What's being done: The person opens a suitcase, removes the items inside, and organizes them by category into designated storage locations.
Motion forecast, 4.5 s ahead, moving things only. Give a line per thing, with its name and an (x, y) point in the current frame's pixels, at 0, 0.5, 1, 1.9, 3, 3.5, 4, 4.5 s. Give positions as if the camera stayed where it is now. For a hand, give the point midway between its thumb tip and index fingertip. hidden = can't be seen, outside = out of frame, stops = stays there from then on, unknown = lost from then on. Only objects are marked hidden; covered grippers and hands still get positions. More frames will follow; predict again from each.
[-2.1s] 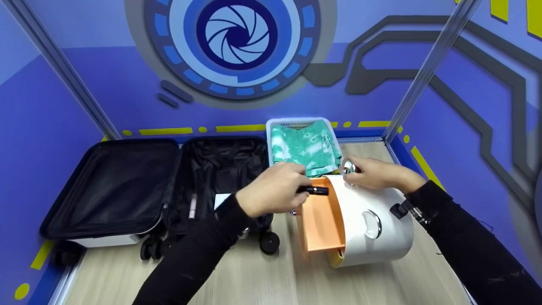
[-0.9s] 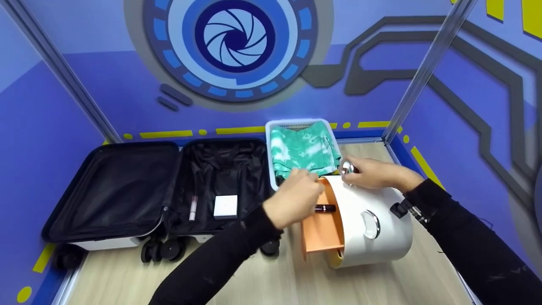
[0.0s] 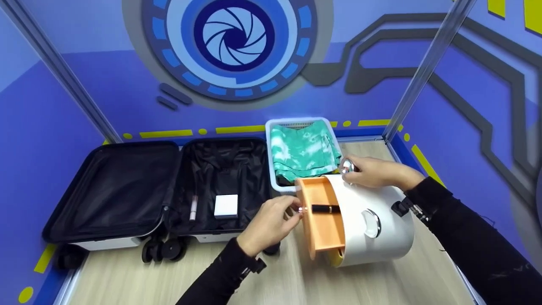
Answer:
left hand: (306, 213) (331, 211) (322, 223) (301, 224) (241, 200) (229, 209) stops

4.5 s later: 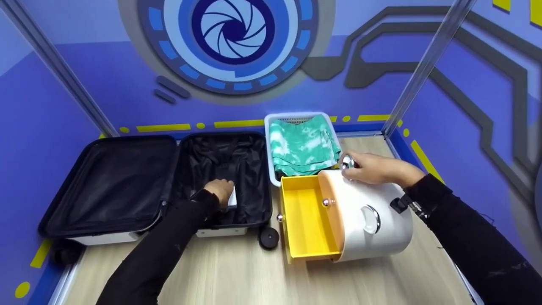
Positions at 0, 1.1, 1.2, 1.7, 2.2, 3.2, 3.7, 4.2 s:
small white square box: (231, 197) (310, 202) (310, 205) (314, 212) stops
left hand: (229, 202) (310, 209) (311, 212) (314, 220) (311, 218) (283, 217) (287, 221) (308, 219)

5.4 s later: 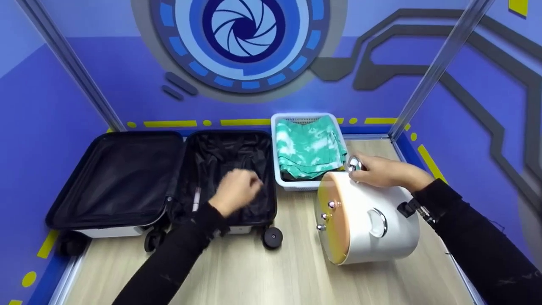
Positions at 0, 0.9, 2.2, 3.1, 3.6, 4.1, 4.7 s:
left hand: (270, 192) (321, 233) (292, 233) (274, 213) (225, 172) unknown

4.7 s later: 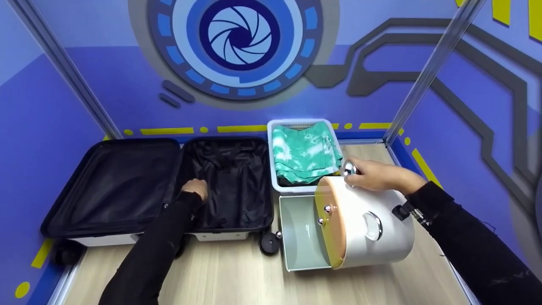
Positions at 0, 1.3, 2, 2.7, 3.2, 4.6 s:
pink lip gloss tube: hidden (303, 215) (302, 225) (301, 236) (301, 236) hidden
left hand: (207, 194) (308, 219) (305, 229) (281, 240) (284, 241) (317, 237)

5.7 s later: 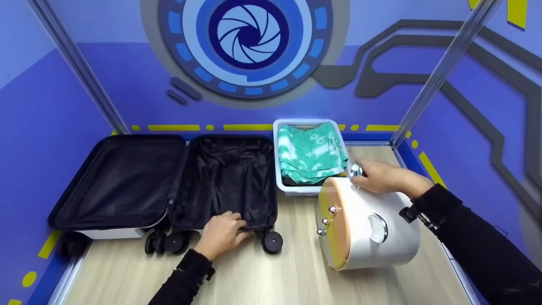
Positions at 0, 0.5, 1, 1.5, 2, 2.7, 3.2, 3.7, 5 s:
white cosmetic organizer with colored drawers: (369, 223) (370, 223) (379, 224) (389, 221) (393, 211) (398, 188) (395, 167) (389, 156) (382, 145)
right hand: (354, 178) (362, 186) (374, 184) (382, 179) (386, 173) (388, 163) (384, 149) (379, 139) (374, 126)

